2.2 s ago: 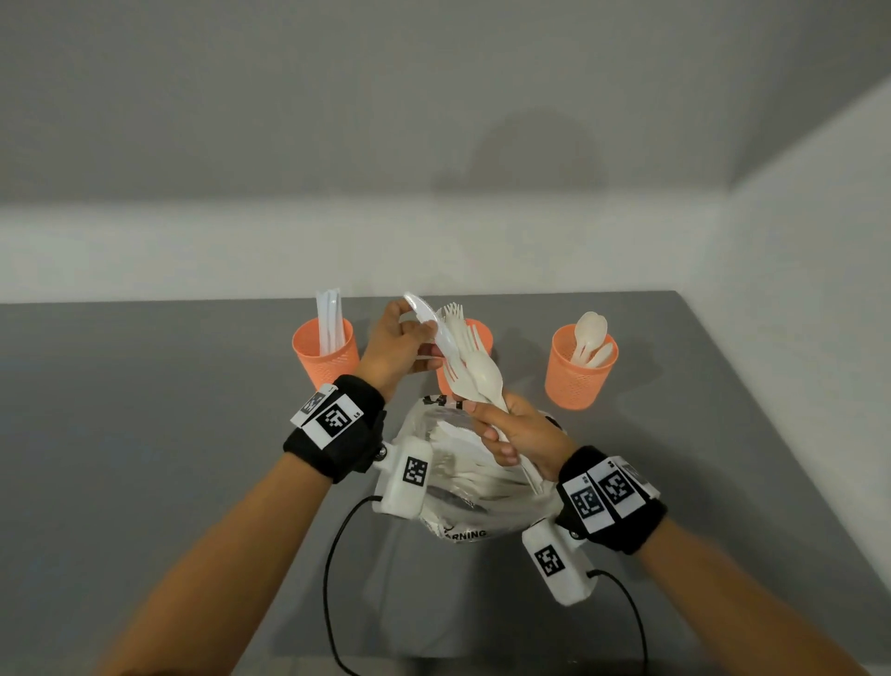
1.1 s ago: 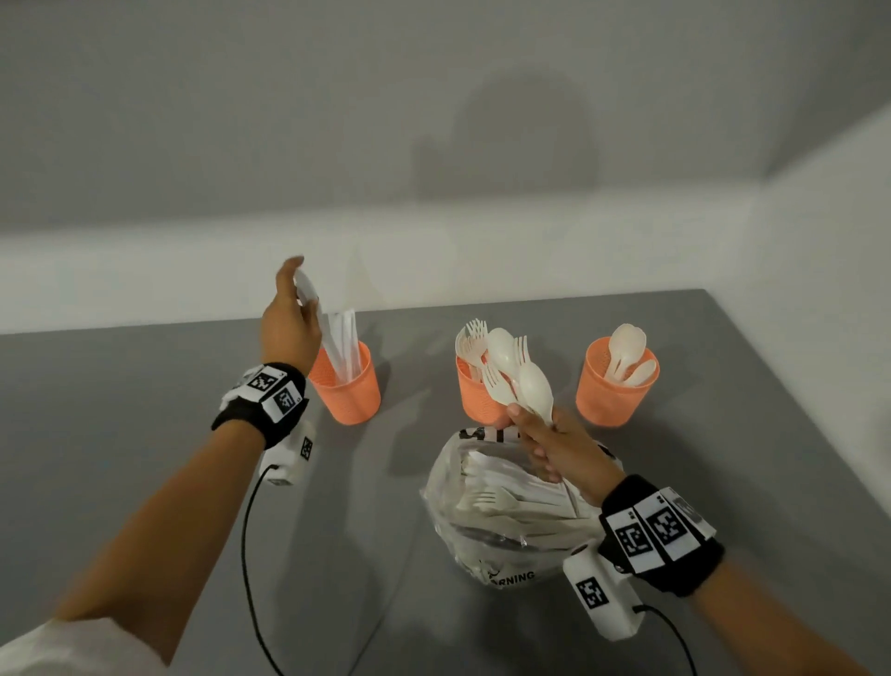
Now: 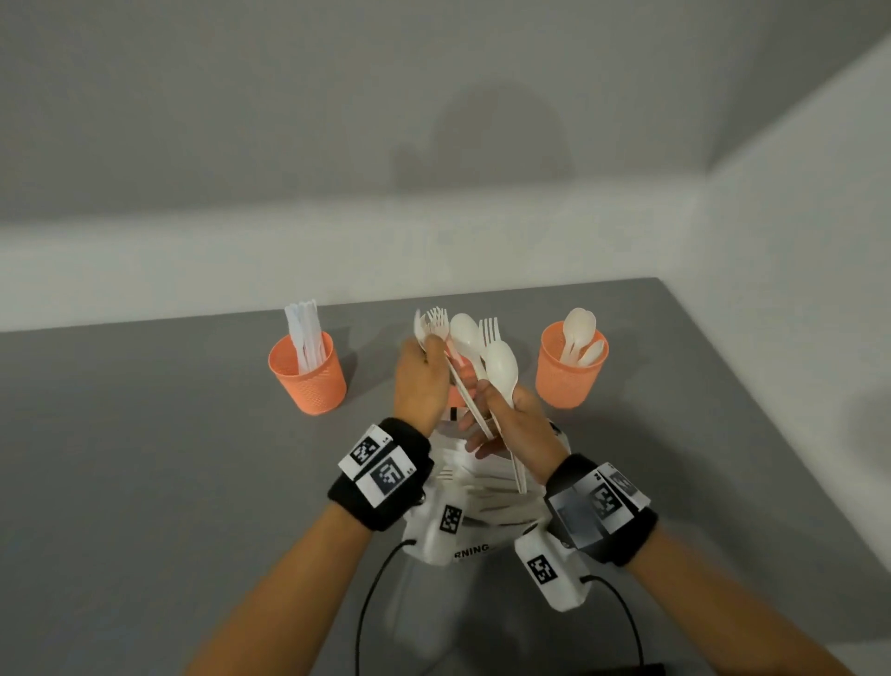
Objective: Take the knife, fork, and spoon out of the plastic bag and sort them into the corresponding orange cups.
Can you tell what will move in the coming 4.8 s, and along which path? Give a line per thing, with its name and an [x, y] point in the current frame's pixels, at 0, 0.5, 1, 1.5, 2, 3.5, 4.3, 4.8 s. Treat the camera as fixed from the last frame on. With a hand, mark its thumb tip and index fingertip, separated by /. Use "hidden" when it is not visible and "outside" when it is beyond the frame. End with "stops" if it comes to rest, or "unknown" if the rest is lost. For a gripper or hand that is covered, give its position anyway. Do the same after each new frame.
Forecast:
bunch of white plastic forks: [461, 382] [477, 344] [456, 372] [476, 371] [432, 303] hidden hidden hidden
bunch of white plastic spoons: [507, 401] [530, 403] [569, 408] [604, 369] [591, 300] hidden hidden hidden
left hand: [433, 332]/[449, 350] [494, 325]/[487, 333] [474, 307]/[480, 326] [512, 322]/[527, 340] [421, 243]/[427, 266] [434, 404]/[436, 403] [402, 490]/[411, 443] [414, 475]/[414, 432]
right hand: [480, 377]/[461, 394] [499, 377]/[490, 397] [534, 377]/[545, 416] [571, 332]/[566, 351] [576, 275]/[572, 287] [475, 467]/[477, 454] [465, 509]/[471, 435] [478, 497]/[476, 463]

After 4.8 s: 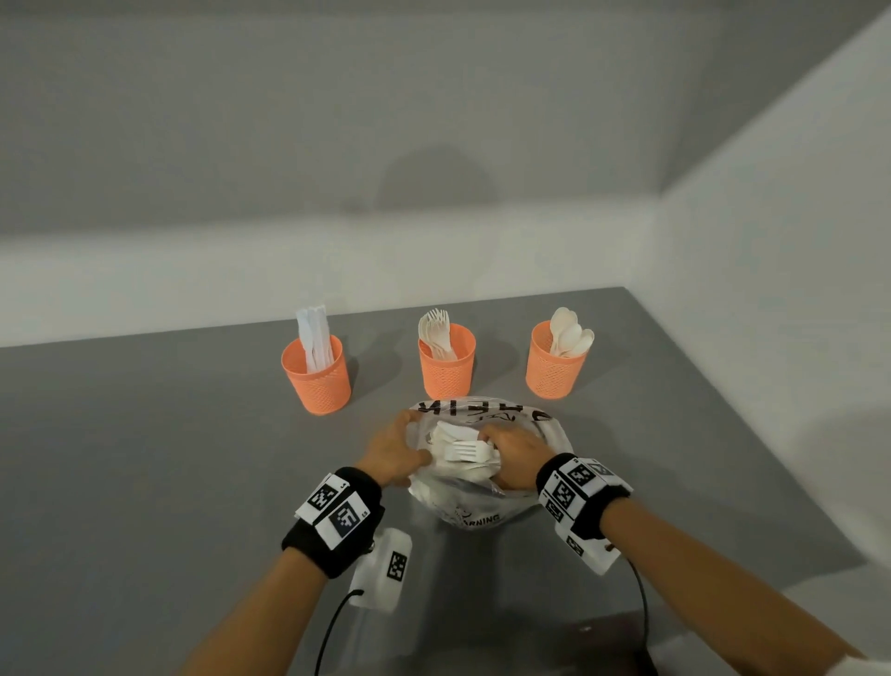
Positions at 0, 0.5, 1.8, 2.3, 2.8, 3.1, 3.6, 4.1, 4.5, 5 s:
clear plastic bag with black print: [484, 463] [544, 453] [570, 445] stops
bunch of white plastic knives: hidden hidden hidden hidden [356, 414] [360, 423] [367, 424] [368, 421] [287, 331] [293, 323]
bunch of white plastic forks: hidden hidden [411, 373] [364, 416] [373, 413] [376, 417] [388, 416] [404, 410] [420, 406] [417, 387]
bunch of white plastic spoons: [471, 454] [538, 447] [394, 394] [369, 425] [381, 418] [386, 423] [398, 422] [416, 417] [429, 409] [426, 392]
left hand: [427, 454]/[424, 417] [486, 438]/[484, 398] [369, 418]/[401, 415] [389, 411]/[386, 412] [375, 361]/[376, 380] [351, 373]/[346, 374] [363, 380]/[362, 377] [365, 387]/[368, 386] [282, 306]/[241, 269] [291, 306]/[279, 275]
right hand: [485, 473]/[480, 445] [529, 451]/[527, 437] [370, 393]/[378, 387] [347, 435]/[349, 447] [350, 417]/[345, 433] [350, 420]/[341, 424] [366, 413]/[357, 424] [385, 407]/[376, 417] [402, 408]/[392, 403] [396, 379]/[388, 386]

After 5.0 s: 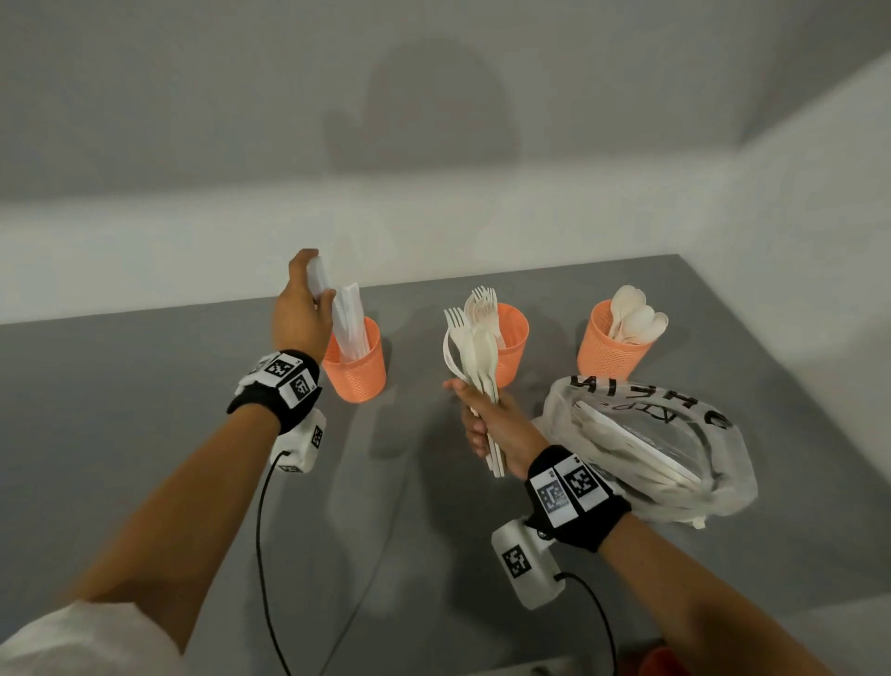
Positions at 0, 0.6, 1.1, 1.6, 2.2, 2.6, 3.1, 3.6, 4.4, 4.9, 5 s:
bunch of white plastic forks: [477, 387] [470, 390] [470, 409] [449, 382] [435, 381] [444, 381] [439, 404] [458, 399] [468, 341] [450, 259] [454, 267]
bunch of white plastic spoons: [489, 393] [485, 398] [488, 430] [494, 430] [512, 441] [516, 447] [525, 424] [529, 413] [673, 325] [734, 222] [700, 241]
left hand: [326, 289]/[311, 253] [382, 318]/[385, 314] [396, 367]/[420, 382] [435, 353]/[449, 370] [472, 365]/[473, 372] [477, 374]/[470, 381] [479, 369]/[478, 389] [495, 369]/[496, 379] [479, 302]/[494, 314] [466, 223]/[462, 228] [463, 229]/[461, 235]
right hand: [454, 379]/[443, 385] [456, 379]/[442, 374] [460, 418]/[439, 407] [464, 417]/[449, 407] [480, 408]/[472, 420] [497, 402]/[479, 422] [506, 390]/[498, 408] [511, 381]/[502, 384] [630, 285]/[628, 310] [687, 197]/[692, 229] [659, 211]/[663, 250]

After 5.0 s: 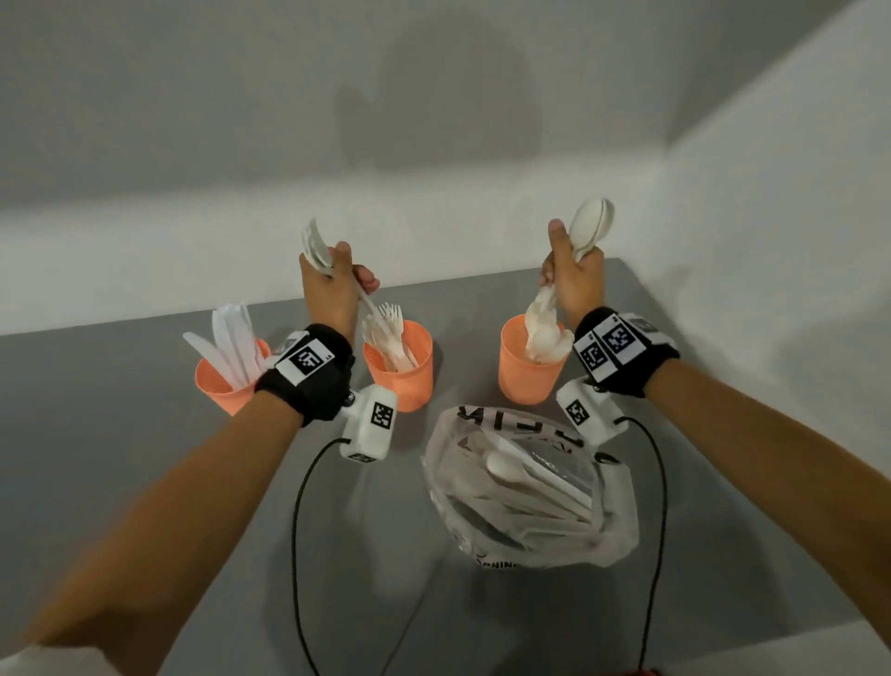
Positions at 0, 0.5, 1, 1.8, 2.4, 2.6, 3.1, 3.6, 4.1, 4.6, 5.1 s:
clear plastic bag with black print: [529, 488] [529, 488] [529, 488] [529, 488] [516, 499] [515, 495] [511, 499] [515, 498] [514, 498] [509, 498] [499, 498]
bunch of white plastic forks: [351, 283] [372, 309] [385, 339] [395, 338] [395, 338] [395, 338] hidden hidden hidden hidden hidden
bunch of white plastic spoons: [572, 261] [553, 305] [541, 319] [538, 344] [538, 344] [538, 344] hidden hidden hidden hidden hidden
bunch of white plastic forks: hidden hidden hidden hidden hidden hidden hidden [490, 457] [492, 459] [496, 443] [527, 405]
bunch of white plastic spoons: hidden hidden hidden hidden hidden hidden hidden [500, 473] [504, 481] [528, 461] [552, 423]
left hand: [340, 245]/[342, 251] [366, 278]/[363, 275] [386, 311]/[379, 310] [406, 311]/[375, 287] [465, 410]/[467, 413] [464, 460]/[463, 424] [449, 465]/[455, 430] [451, 460]/[453, 426] [447, 456]/[447, 424] [446, 447]/[443, 417] [451, 452]/[445, 424]
right hand: [551, 223]/[553, 266] [530, 271]/[538, 318] [522, 310]/[535, 288] [537, 305]/[540, 279] [504, 503]/[513, 474] [505, 508]/[517, 451] [498, 498]/[502, 456] [496, 495]/[503, 451] [501, 486]/[506, 475] [508, 477]/[507, 433] [525, 430]/[510, 419]

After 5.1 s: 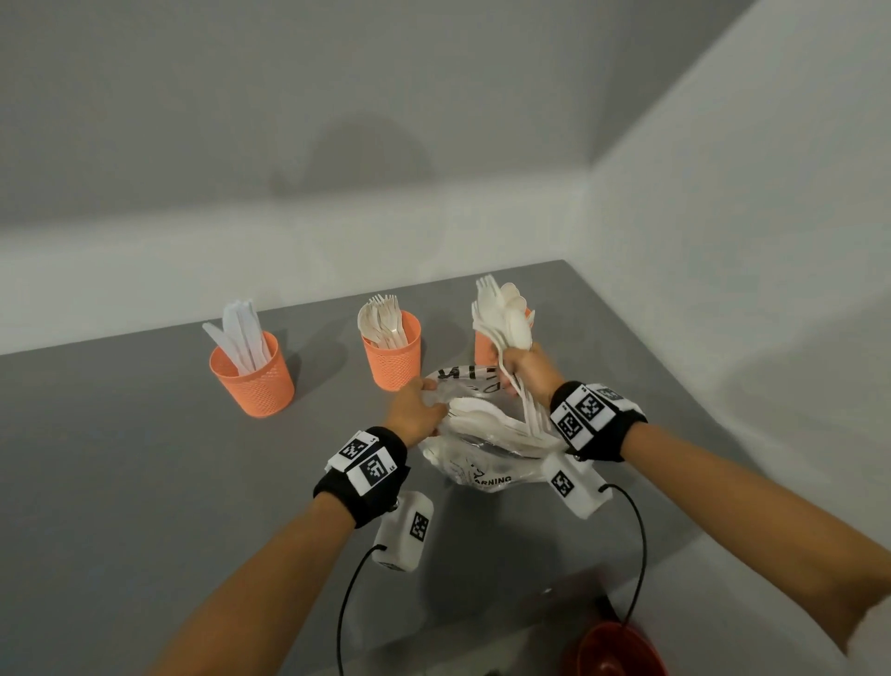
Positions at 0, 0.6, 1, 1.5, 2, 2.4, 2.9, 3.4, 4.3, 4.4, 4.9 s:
clear plastic bag with black print: [487, 432] [506, 418] stops
white plastic knife: hidden hidden hidden hidden [295, 419] [324, 396] [305, 393] [192, 308] [209, 359] stops
bunch of white plastic forks: [504, 348] [360, 348] [331, 352] [303, 369] [283, 432] [316, 387] [330, 391] [337, 384] [331, 378] [337, 372] [383, 354]
bunch of white plastic spoons: [523, 360] [373, 349] [330, 374] [310, 382] [292, 435] [330, 401] [341, 403] [347, 395] [340, 394] [354, 393] [394, 378]
left hand: [444, 403]/[436, 385] [339, 377]/[372, 396] [310, 413]/[340, 414] [313, 382]/[313, 376] [302, 395]/[306, 401] [258, 352]/[240, 340] [273, 348]/[264, 362] [156, 276]/[149, 243] [299, 320]/[298, 333] [291, 306]/[292, 319] [323, 299]/[323, 313]
right hand: [504, 368]/[491, 362] [343, 355]/[342, 356] [292, 361]/[309, 350] [290, 403]/[306, 384] [257, 456]/[255, 461] [309, 412]/[311, 421] [310, 380]/[312, 411] [320, 391]/[314, 388] [312, 388]/[312, 389] [323, 389]/[321, 385] [369, 375]/[370, 378]

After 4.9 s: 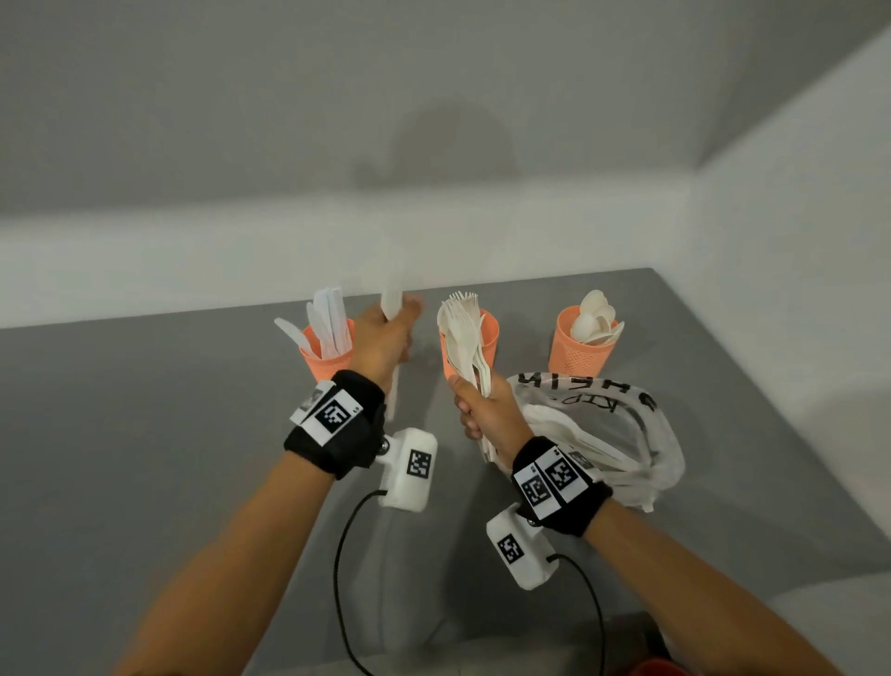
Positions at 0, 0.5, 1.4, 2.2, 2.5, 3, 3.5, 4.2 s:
bunch of white plastic forks: [469, 355] [416, 364] [432, 383] [473, 370] [465, 357] [435, 287] [466, 287] hidden
bunch of white plastic spoons: [477, 381] [487, 390] [495, 389] [533, 358] [586, 359] [648, 259] [604, 281] hidden
left hand: [417, 296]/[417, 310] [398, 319]/[420, 323] [428, 347]/[440, 354] [478, 326]/[486, 331] [460, 312]/[467, 326] [421, 239]/[425, 261] [451, 252]/[448, 264] [481, 300]/[484, 291]
right hand: [453, 375]/[455, 378] [466, 375]/[468, 391] [486, 373]/[477, 388] [530, 332]/[504, 351] [569, 315]/[555, 329] [670, 224]/[640, 238] [616, 227]/[603, 258] [559, 303]/[565, 292]

